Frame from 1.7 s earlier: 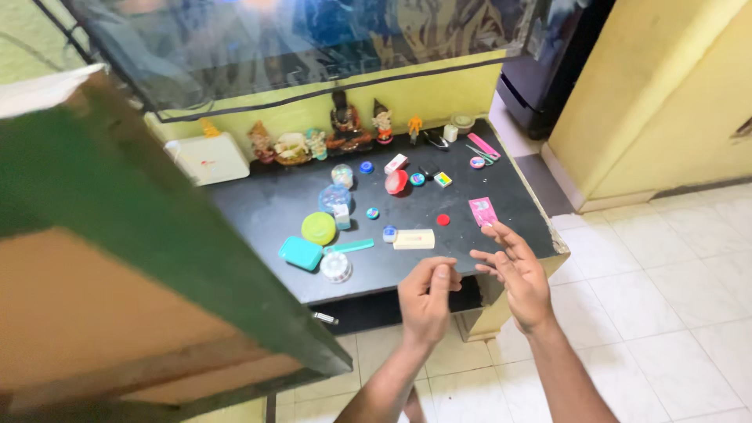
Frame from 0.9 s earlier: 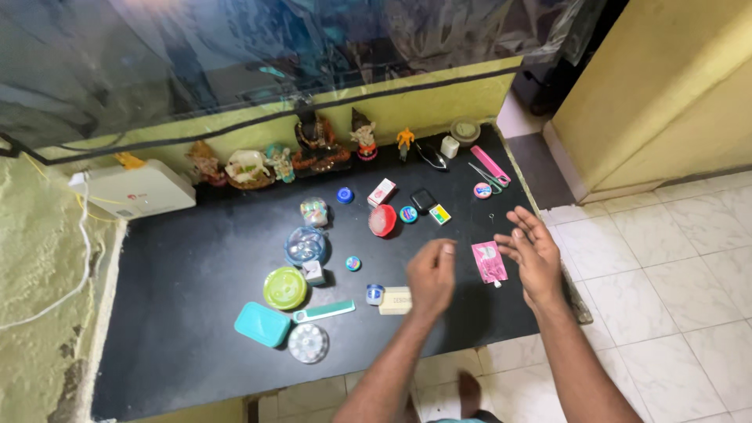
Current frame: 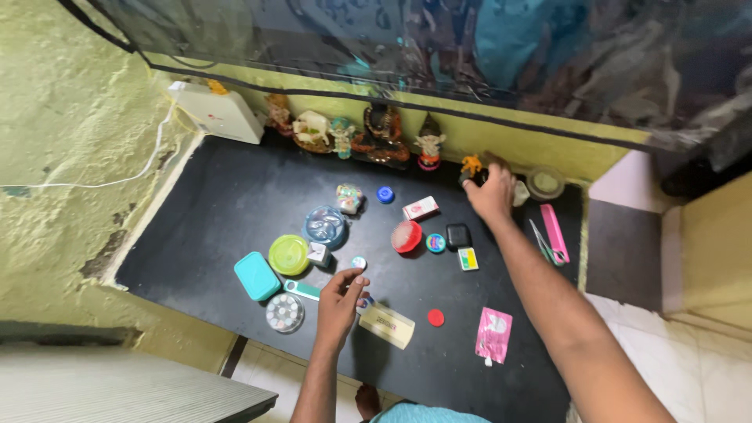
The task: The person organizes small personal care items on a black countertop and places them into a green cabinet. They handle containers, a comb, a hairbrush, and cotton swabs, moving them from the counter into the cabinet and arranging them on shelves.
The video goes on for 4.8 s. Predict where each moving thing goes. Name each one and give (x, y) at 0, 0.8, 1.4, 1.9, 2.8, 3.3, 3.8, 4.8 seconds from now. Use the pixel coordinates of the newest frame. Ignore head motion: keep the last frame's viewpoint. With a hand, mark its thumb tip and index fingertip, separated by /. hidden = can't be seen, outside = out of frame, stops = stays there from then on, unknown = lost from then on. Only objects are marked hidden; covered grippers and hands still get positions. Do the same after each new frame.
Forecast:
orange toy figurine: (471, 168) (462, 158) (449, 158) stops
small clear jar with colorful contents: (349, 199) (349, 199) (349, 199) (345, 195) (368, 224) (382, 242) stops
round red hairbrush: (407, 236) (407, 236) (407, 236) (408, 256) stops
teal rectangular box: (256, 276) (256, 276) (256, 276) (256, 276) (256, 276) (248, 258) (266, 260) (411, 295)
left hand: (360, 278)/(362, 271) (387, 253)/(389, 249) (337, 253)/(332, 248) (355, 212)/(329, 180) (387, 258)/(387, 230) (261, 254)/(222, 247) (263, 270)/(256, 250) (411, 313)/(401, 277)
right hand: (467, 183)/(491, 164) (459, 161)/(463, 150) (448, 192)/(454, 168) (431, 278)/(429, 259) (458, 281)/(462, 261) (491, 279)/(496, 259) (465, 284)/(468, 264) (433, 284)/(421, 257)

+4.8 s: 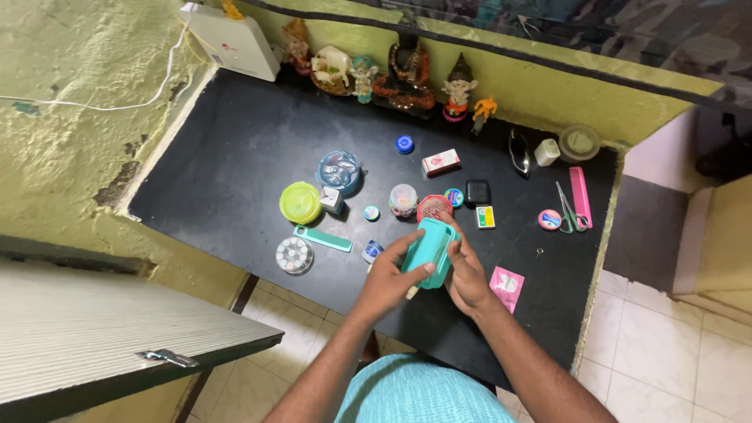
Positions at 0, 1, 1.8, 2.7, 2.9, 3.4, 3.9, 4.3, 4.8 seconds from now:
teal rectangular box: (430, 253) (427, 269) (435, 251) stops
round translucent blue container: (340, 172) (340, 172) (340, 172) (343, 170) (343, 155) (421, 196) (442, 231) (389, 294) outside
left hand: (433, 269)/(422, 233) (425, 287)/(413, 268) (317, 216)/(314, 211) (359, 184)/(330, 153) (359, 170)/(341, 134) (425, 232)/(419, 159) (448, 265)/(438, 202) (408, 317)/(377, 267) outside/(274, 398)
right hand: (456, 241)/(443, 215) (425, 276)/(430, 251) (442, 251)/(448, 228) (438, 249)/(441, 221) (444, 251)/(448, 224) (455, 222)/(458, 201) (466, 239)/(467, 227) (426, 285)/(423, 276) (335, 382)/(330, 378)

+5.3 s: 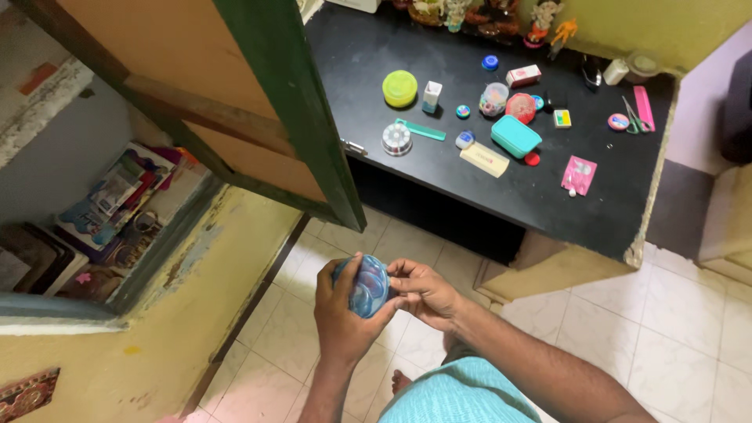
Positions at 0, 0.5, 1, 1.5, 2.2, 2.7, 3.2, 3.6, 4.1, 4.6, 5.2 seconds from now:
round translucent blue container: (363, 286) (343, 301) (282, 305) (215, 258) outside outside outside outside outside stops
left hand: (395, 303)/(359, 256) (360, 317)/(337, 268) (298, 312)/(279, 272) (227, 277)/(197, 251) outside (14, 19)/outside (17, 19)/outside outside outside (403, 161)/(411, 147) (486, 151)/(487, 135)
right hand: (392, 279)/(386, 271) (362, 315)/(352, 268) (299, 322)/(291, 273) (249, 271)/(245, 228) (20, 133)/(11, 88) outside (15, 59)/outside outside (86, 69)/(93, 2) (491, 166)/(524, 132) (566, 183)/(592, 163)

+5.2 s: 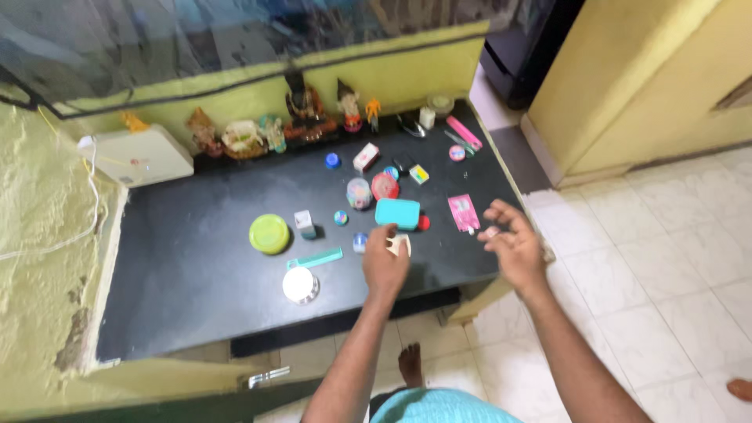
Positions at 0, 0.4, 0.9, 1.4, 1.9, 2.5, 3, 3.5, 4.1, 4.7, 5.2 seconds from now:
teal rectangular box: (397, 214) (416, 212) (428, 203) (481, 262) (457, 331) outside outside outside outside outside outside
left hand: (404, 240)/(394, 225) (413, 220)/(420, 197) (440, 217)/(423, 181) (508, 261)/(468, 228) (482, 343)/(440, 307) outside outside outside outside outside outside
right hand: (488, 232)/(493, 203) (444, 232)/(446, 205) (442, 228)/(446, 201) (499, 257)/(474, 249) (477, 323)/(450, 320) outside outside outside outside outside outside

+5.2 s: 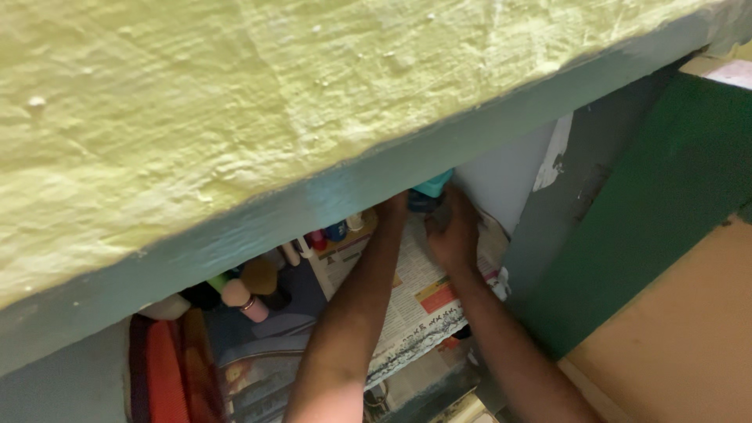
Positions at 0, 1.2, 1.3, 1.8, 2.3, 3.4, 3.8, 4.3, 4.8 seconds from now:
left hand: (400, 166)/(388, 159) (396, 180)/(391, 176) (394, 190)/(397, 190) (360, 274)/(370, 270) outside unknown
right hand: (430, 219)/(447, 186) (441, 208)/(443, 206) (446, 209)/(446, 208) (479, 230)/(472, 221) outside unknown

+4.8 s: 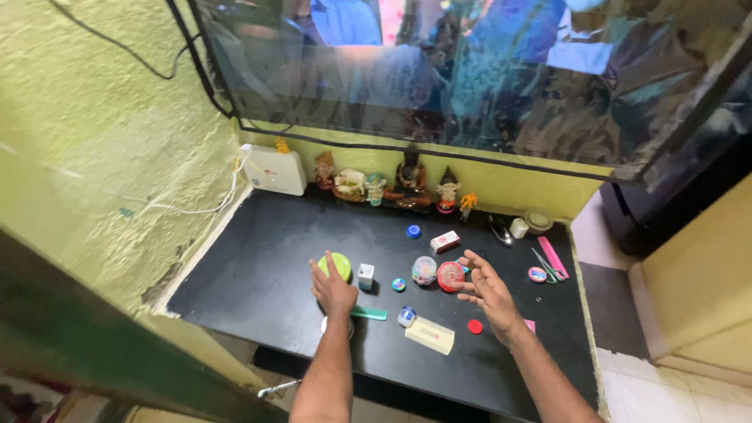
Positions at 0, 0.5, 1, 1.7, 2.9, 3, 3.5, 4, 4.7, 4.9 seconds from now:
round lime green container: (335, 267) (335, 266) (424, 257) (445, 370) outside outside outside outside outside hidden
left hand: (349, 288)/(326, 252) (350, 279)/(330, 266) (440, 279)/(415, 260) outside/(451, 374) outside outside outside outside outside outside
right hand: (476, 269)/(467, 254) (542, 289)/(524, 276) (541, 299)/(526, 280) (485, 401)/(469, 341) outside outside outside outside outside outside

